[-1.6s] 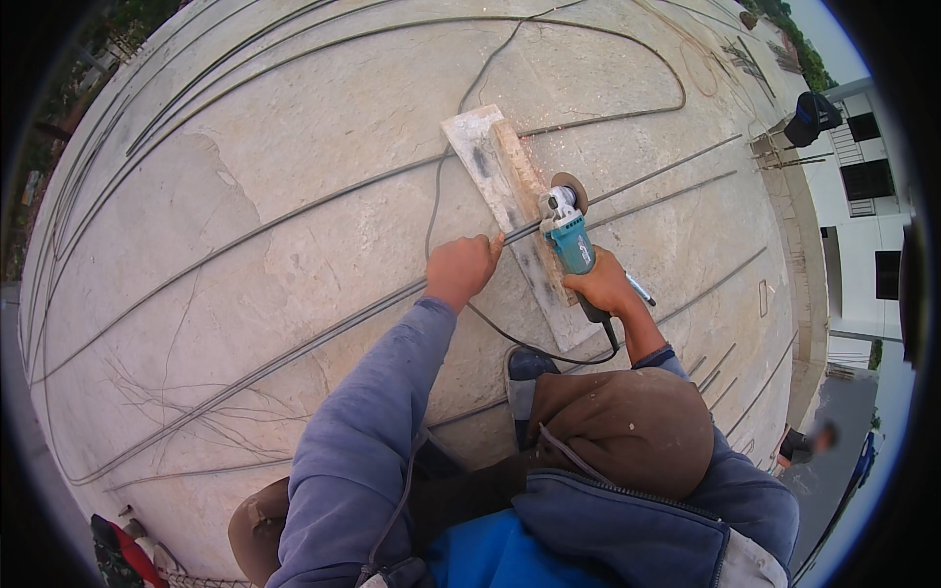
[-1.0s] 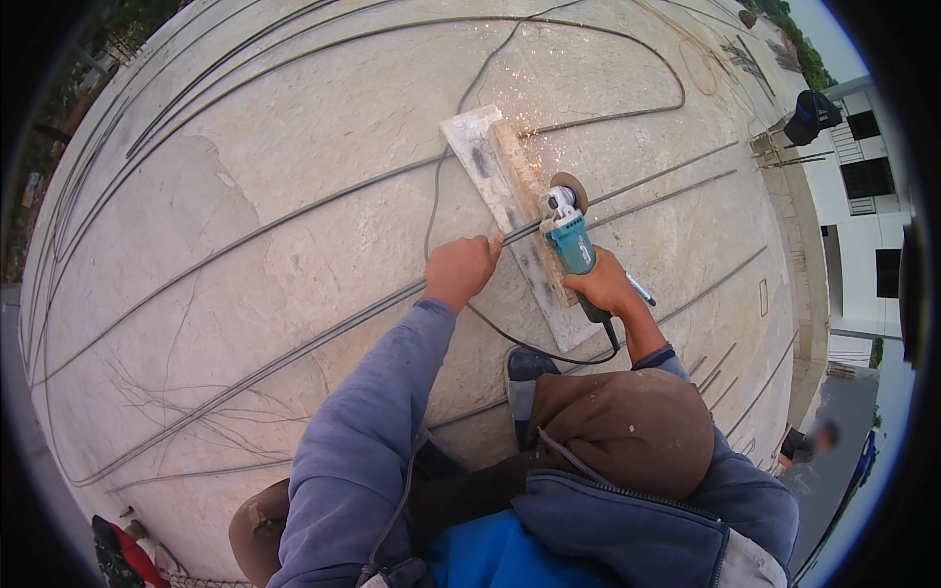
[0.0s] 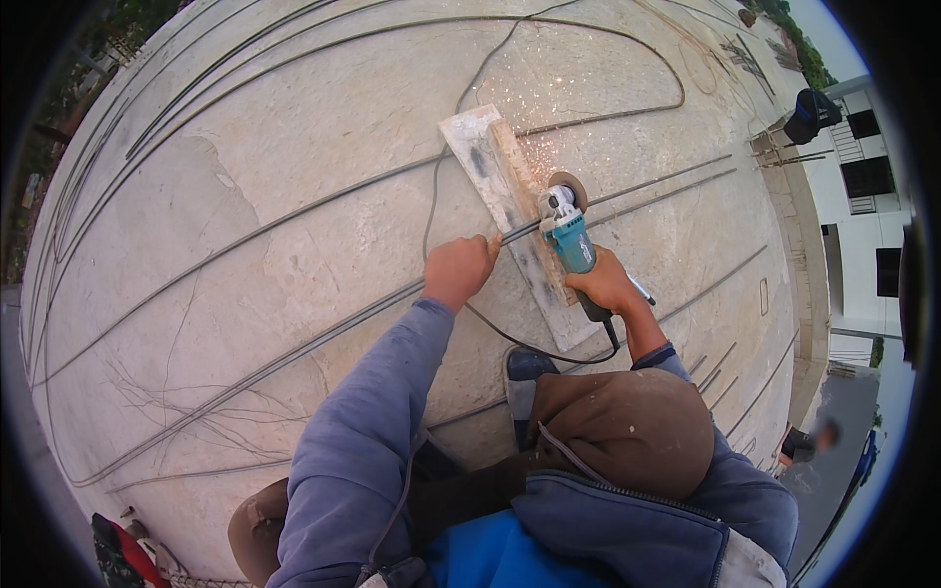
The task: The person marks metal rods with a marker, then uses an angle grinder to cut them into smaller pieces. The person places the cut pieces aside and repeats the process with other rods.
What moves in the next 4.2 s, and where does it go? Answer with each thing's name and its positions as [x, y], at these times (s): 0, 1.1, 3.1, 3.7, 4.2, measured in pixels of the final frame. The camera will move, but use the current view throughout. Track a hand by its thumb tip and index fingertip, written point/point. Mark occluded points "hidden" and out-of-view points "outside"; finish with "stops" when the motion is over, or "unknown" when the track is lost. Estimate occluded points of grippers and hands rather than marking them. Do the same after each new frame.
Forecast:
teal angle grinder: [570, 243] [599, 212] [700, 175] [706, 180] [713, 174]
wooden plastering float: [516, 218] [516, 218] [516, 218] [517, 220] [523, 119]
pair of long bent steel rods: [368, 312] [338, 328] [377, 307] [265, 359] [265, 359]
left hand: [500, 239]/[476, 256] [573, 206]/[580, 259] [524, 263]/[497, 247] [523, 164]/[479, 148] [556, 80]/[504, 39]
right hand: [569, 280]/[576, 268] [583, 256]/[586, 236] [685, 196]/[675, 178] [688, 199]/[682, 184] [694, 195]/[687, 174]

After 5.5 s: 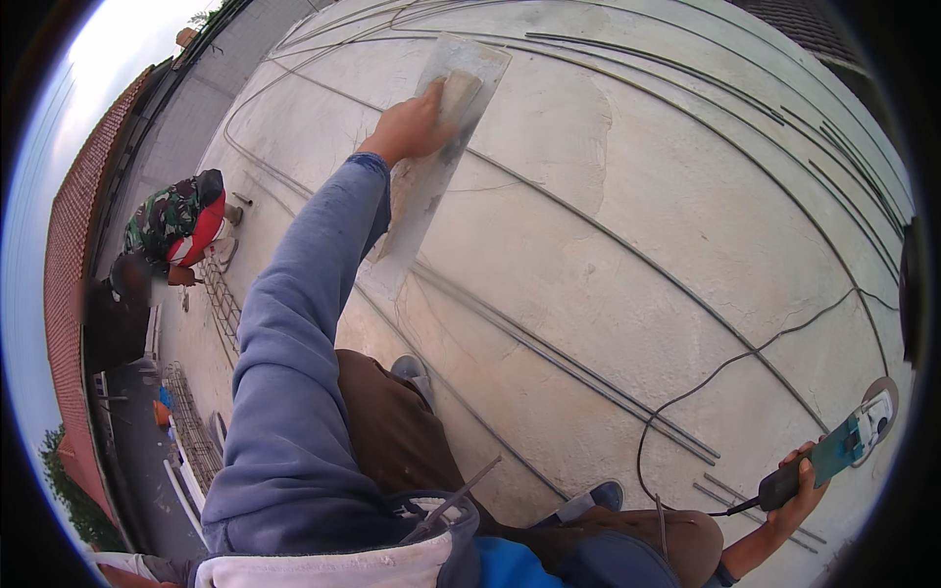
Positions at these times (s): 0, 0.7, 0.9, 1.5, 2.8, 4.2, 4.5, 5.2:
teal angle grinder: [835, 448] [834, 398] [817, 389] [805, 467] [812, 304] hidden [594, 206] [471, 180]
wooden plastering float: [429, 162] [491, 176] stops
pair of long bent steel rods: [493, 316] [493, 316] [437, 301] [417, 304] [471, 217] [511, 236] [520, 245] [473, 228]
left hand: [449, 127]/[434, 81] [389, 242]/[397, 232] [384, 261]/[391, 253] [379, 265]/[385, 260] [468, 174]/[459, 181] [473, 183]/[469, 191] [479, 186]/[476, 196] [476, 176]/[470, 190]
right hand: [807, 461]/[821, 435] [789, 421]/[816, 395] [762, 409]/[797, 390] [749, 475]/[791, 457] [739, 344]/[765, 354] unknown

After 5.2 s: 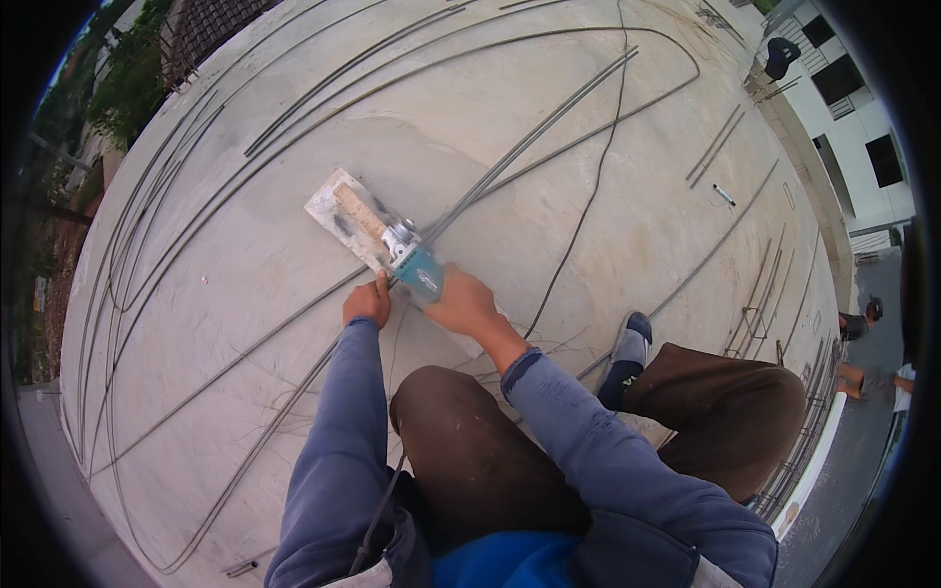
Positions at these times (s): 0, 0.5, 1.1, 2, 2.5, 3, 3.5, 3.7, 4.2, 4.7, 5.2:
teal angle grinder: [418, 270] [414, 274] [418, 273] [433, 266] [438, 264] [436, 263] [435, 266] [432, 270] [436, 263] [441, 255] [426, 267]
pair of long bent steel rods: [346, 331] [345, 333] [344, 337] [316, 373] [310, 381] [312, 382] [331, 357] [328, 361] [315, 374] [311, 379] [328, 357]
right hand: [431, 304]/[447, 277] [428, 309]/[446, 281] [426, 307]/[448, 281] [436, 300]/[454, 275] [445, 296]/[458, 274] [442, 298]/[454, 274] [442, 298]/[459, 273] [438, 303]/[456, 280] [443, 295]/[452, 278] [449, 289]/[458, 274] [434, 301]/[452, 277]

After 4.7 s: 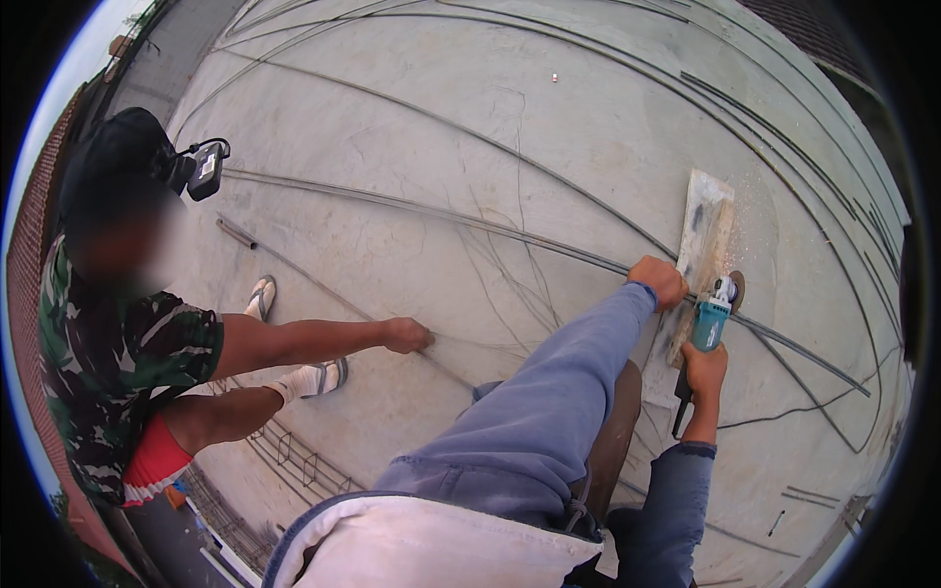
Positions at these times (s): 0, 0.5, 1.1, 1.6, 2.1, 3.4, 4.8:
pair of long bent steel rods: [529, 238] [570, 251] [573, 251] [567, 250] [566, 248] [551, 246] [548, 245]

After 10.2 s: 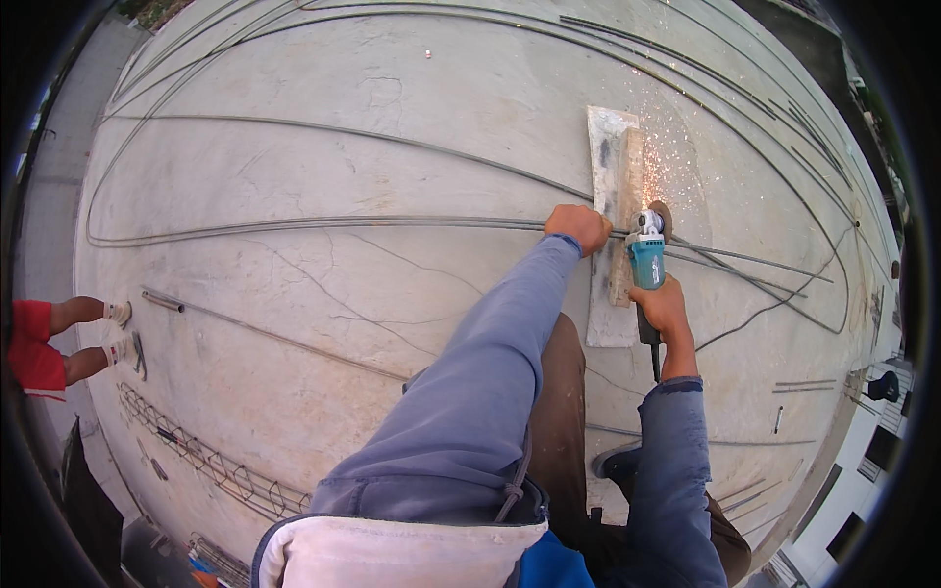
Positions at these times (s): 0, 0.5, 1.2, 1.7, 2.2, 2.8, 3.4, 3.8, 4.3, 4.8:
teal angle grinder: [647, 262] [647, 261] [647, 262] [647, 263] [704, 274] [761, 312] [721, 303] [742, 312] [748, 388] [736, 406]
pair of long bent steel rods: [448, 220] [447, 221] [449, 221] [450, 222] [461, 217] [525, 225] [558, 240] stops
left hand: [605, 221]/[588, 232] [605, 222]/[588, 231] [605, 222]/[587, 231] [606, 221]/[587, 231] [598, 221]/[580, 228] [616, 217]/[593, 221] [715, 291]/[709, 327] [717, 300]/[705, 336] [667, 386]/[646, 375] [652, 381]/[636, 365]
right hand: [634, 293]/[645, 287] [634, 293]/[644, 288] [632, 293]/[643, 287] [632, 293]/[642, 288] [684, 300]/[698, 292] [740, 340]/[749, 331] [701, 341]/[709, 326] [725, 344]/[726, 330] [730, 397]/[742, 403] [722, 414]/[739, 418]

